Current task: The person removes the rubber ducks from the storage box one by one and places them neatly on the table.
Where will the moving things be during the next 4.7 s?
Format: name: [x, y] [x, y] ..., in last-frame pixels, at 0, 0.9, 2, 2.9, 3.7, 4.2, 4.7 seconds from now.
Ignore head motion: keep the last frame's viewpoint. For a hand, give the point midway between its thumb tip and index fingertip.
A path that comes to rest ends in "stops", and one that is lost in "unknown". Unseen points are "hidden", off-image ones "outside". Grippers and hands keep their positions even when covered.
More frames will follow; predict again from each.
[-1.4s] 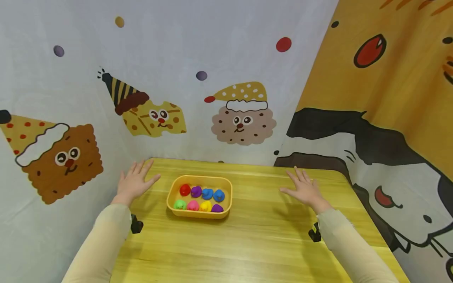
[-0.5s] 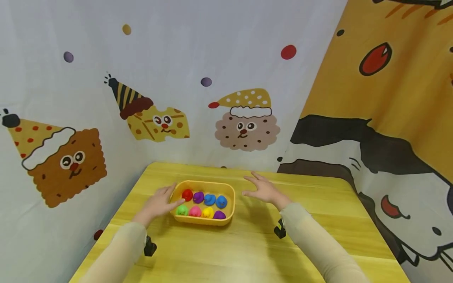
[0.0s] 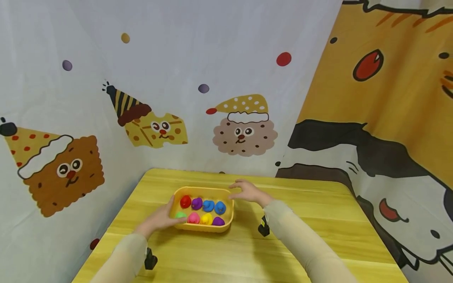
blue rubber duck: [220, 208] [220, 208] [220, 208] [220, 208] [222, 203] [224, 200] [227, 195]
right hand: [230, 193] [221, 200] [220, 206] [220, 208] [222, 204] [224, 200] [227, 195]

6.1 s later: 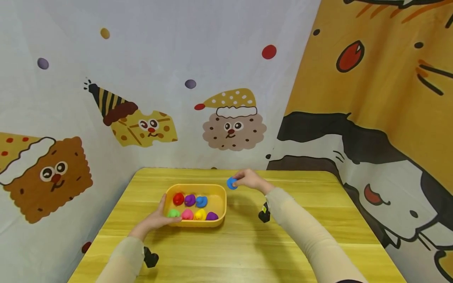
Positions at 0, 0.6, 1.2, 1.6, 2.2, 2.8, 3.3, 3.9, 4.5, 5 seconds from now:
blue rubber duck: [232, 183] [236, 182] [241, 186] [243, 188] [242, 192] stops
right hand: [233, 182] [237, 182] [242, 186] [244, 188] [243, 192] [243, 197] [241, 197] [242, 197] [242, 191] [230, 189]

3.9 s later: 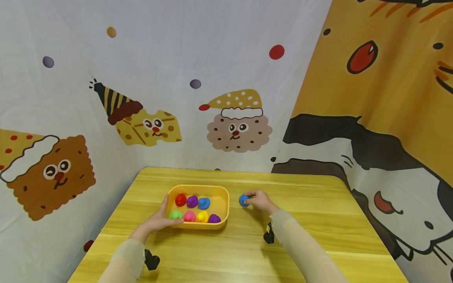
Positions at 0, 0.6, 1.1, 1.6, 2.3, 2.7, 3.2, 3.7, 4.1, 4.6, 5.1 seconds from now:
purple rubber duck: [214, 219] [214, 219] [214, 219] [214, 219] [214, 219] [214, 219] [213, 219] [213, 219] [212, 218] [212, 211] [217, 204]
right hand: [245, 200] [246, 194] [233, 192] [218, 204] [213, 215] [213, 219] [214, 222] [215, 222] [214, 219] [213, 212] [218, 205]

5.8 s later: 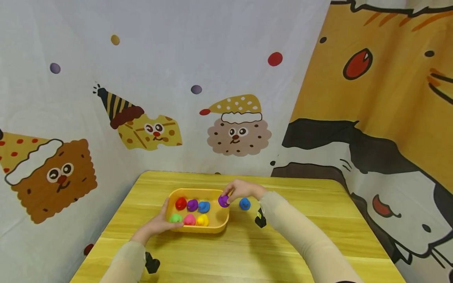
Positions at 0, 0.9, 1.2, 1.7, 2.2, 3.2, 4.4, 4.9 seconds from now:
purple rubber duck: [224, 201] [242, 198] [247, 197] [255, 199] [259, 201] [261, 204] stops
right hand: [226, 201] [244, 199] [249, 197] [257, 199] [261, 202] [262, 205] [261, 200] [240, 190]

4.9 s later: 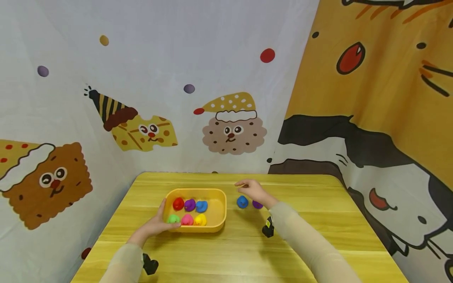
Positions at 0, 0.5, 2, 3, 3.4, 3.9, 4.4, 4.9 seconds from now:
yellow rubber duck: [200, 220] [200, 220] [200, 220] [200, 220] [200, 220] [201, 216] [203, 208] [205, 205]
right hand: [237, 189] [212, 196] [198, 220] [198, 221] [198, 221] [200, 217] [202, 209] [206, 206]

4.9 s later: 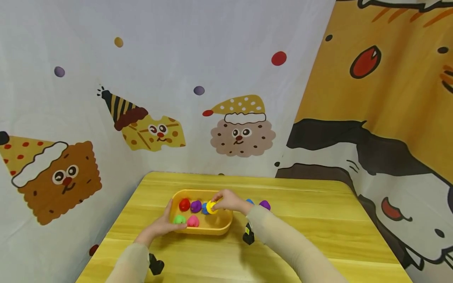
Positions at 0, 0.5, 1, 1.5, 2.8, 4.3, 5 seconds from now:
yellow rubber duck: [212, 208] [215, 205] [219, 202] [228, 199] [253, 195] [278, 201] [282, 207]
right hand: [212, 208] [216, 206] [220, 203] [229, 199] [255, 195] [280, 201] [284, 206]

